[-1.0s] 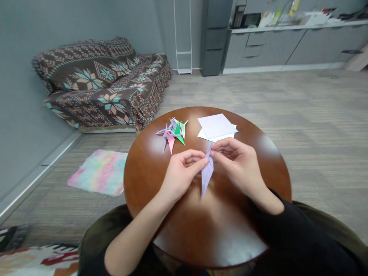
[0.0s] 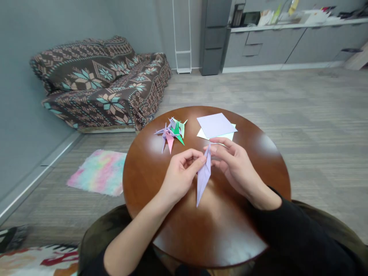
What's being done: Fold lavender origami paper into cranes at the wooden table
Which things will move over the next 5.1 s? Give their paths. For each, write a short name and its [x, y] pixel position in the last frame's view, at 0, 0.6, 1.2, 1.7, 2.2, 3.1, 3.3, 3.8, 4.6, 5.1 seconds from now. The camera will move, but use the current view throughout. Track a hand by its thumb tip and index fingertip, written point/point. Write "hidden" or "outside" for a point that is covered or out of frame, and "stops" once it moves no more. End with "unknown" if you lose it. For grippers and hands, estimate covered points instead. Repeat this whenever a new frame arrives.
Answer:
lavender folded origami paper: [204, 174] [202, 175] [203, 175] [212, 178] [206, 182] [202, 183] [205, 181] [202, 175] [204, 176] [209, 163]
left hand: [210, 158]/[208, 164] [210, 157]/[206, 162] [210, 159]/[207, 164] [213, 158]/[210, 165] [212, 160]/[208, 164] [211, 162]/[208, 165] [212, 161]/[208, 164] [209, 158]/[205, 159] [215, 164]/[209, 166] [214, 162]/[213, 165]
right hand: [209, 149]/[213, 143] [206, 156]/[208, 158] [211, 147]/[211, 148] [207, 157]/[209, 158] [205, 159]/[209, 160] [215, 147]/[216, 154] [219, 142]/[220, 143] [205, 156]/[209, 160] [214, 146]/[216, 158] [214, 152]/[217, 155]

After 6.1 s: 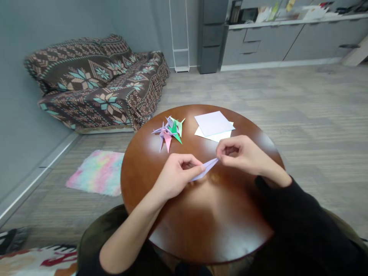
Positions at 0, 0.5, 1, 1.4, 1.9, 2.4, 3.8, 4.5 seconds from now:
lavender folded origami paper: [207, 167] [204, 165] [196, 173] [197, 176] [200, 173] [203, 169] [208, 172] [202, 166]
left hand: [209, 168]/[204, 173] [211, 166]/[207, 165] [207, 159]/[203, 163] [210, 162]/[204, 165] [211, 163]/[206, 164] [210, 167]/[201, 170] [205, 167]/[208, 166] [208, 165]/[205, 166]
right hand: [223, 159]/[223, 161] [212, 158]/[212, 158] [207, 157]/[208, 158] [205, 160]/[208, 162] [205, 166]/[207, 164] [206, 165]/[209, 170] [222, 168]/[220, 170] [207, 155]/[211, 160]

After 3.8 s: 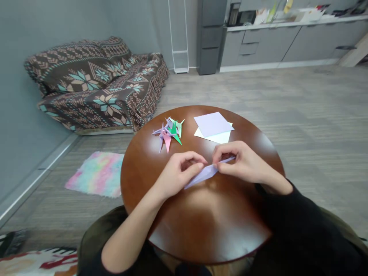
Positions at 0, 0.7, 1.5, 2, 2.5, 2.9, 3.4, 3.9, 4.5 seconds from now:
lavender folded origami paper: [207, 172] [201, 166] [191, 157] [197, 160] [201, 160] [201, 162] [201, 162] [198, 159] [199, 159]
left hand: [205, 167]/[207, 166] [207, 165]/[205, 166] [181, 144]/[175, 153] [184, 145]/[182, 152] [203, 157]/[198, 158] [207, 166]/[200, 166] [202, 164]/[196, 165] [205, 163]/[200, 166] [202, 161]/[203, 165]
right hand: [221, 168]/[220, 170] [207, 155]/[210, 160] [207, 164]/[207, 168] [199, 160]/[202, 168] [206, 162]/[205, 162] [208, 166]/[206, 165] [205, 164]/[206, 167] [207, 165]/[202, 167] [208, 165]/[203, 167]

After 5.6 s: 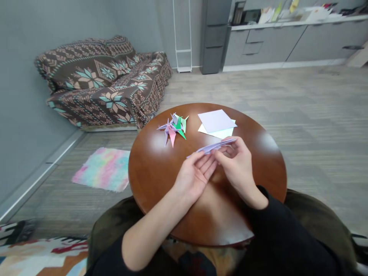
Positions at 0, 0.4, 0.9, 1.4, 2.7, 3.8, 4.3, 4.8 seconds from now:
lavender folded origami paper: [212, 147] [218, 145] [218, 148] [213, 146] [210, 155] [208, 158] [208, 160] [210, 162]
left hand: [204, 152]/[204, 150] [210, 151]/[211, 152] [215, 154]/[217, 154] [213, 151]/[211, 151] [210, 159]/[208, 158] [207, 155]/[207, 153] [215, 160]/[207, 156] [215, 164]/[210, 154]
right hand: [213, 152]/[222, 145] [214, 152]/[217, 152] [225, 145]/[224, 156] [216, 147]/[217, 149] [210, 157]/[210, 163] [211, 154]/[211, 156] [210, 155]/[215, 153] [211, 153]/[215, 153]

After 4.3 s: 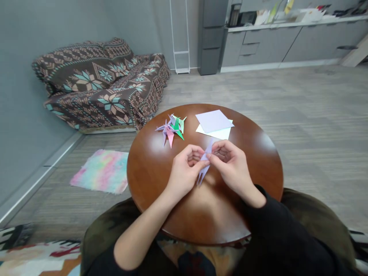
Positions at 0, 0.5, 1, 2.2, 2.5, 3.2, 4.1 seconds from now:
lavender folded origami paper: [205, 160] [207, 162] [206, 163] [205, 155] [206, 153] [206, 153] [204, 155]
left hand: [211, 160]/[204, 156] [212, 164]/[207, 154] [211, 163]/[211, 159] [212, 163]/[204, 159] [211, 160]/[204, 157] [204, 155]/[203, 156] [205, 155]/[203, 151]
right hand: [206, 155]/[211, 153] [208, 153]/[212, 153] [207, 154]/[214, 155] [208, 160]/[211, 165] [208, 158]/[211, 164] [206, 155]/[206, 158] [208, 154]/[207, 155]

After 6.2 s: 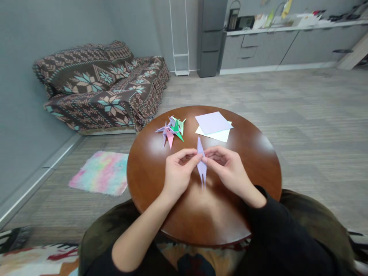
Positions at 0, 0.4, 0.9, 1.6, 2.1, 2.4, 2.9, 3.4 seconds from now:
lavender folded origami paper: [201, 162] [203, 161] [208, 157] [213, 159] [207, 168] [207, 171] [203, 173] [204, 175]
left hand: [203, 155]/[199, 155] [205, 157]/[200, 150] [204, 163]/[203, 161] [210, 164]/[205, 166] [215, 171]/[204, 173] [216, 169]/[211, 168] [210, 161]/[209, 168] [212, 168]/[207, 169]
right hand: [202, 159]/[204, 157] [204, 158]/[209, 152] [215, 159]/[217, 159] [213, 159]/[220, 154] [206, 167]/[209, 156] [207, 164]/[212, 162] [208, 161]/[214, 161] [211, 160]/[210, 164]

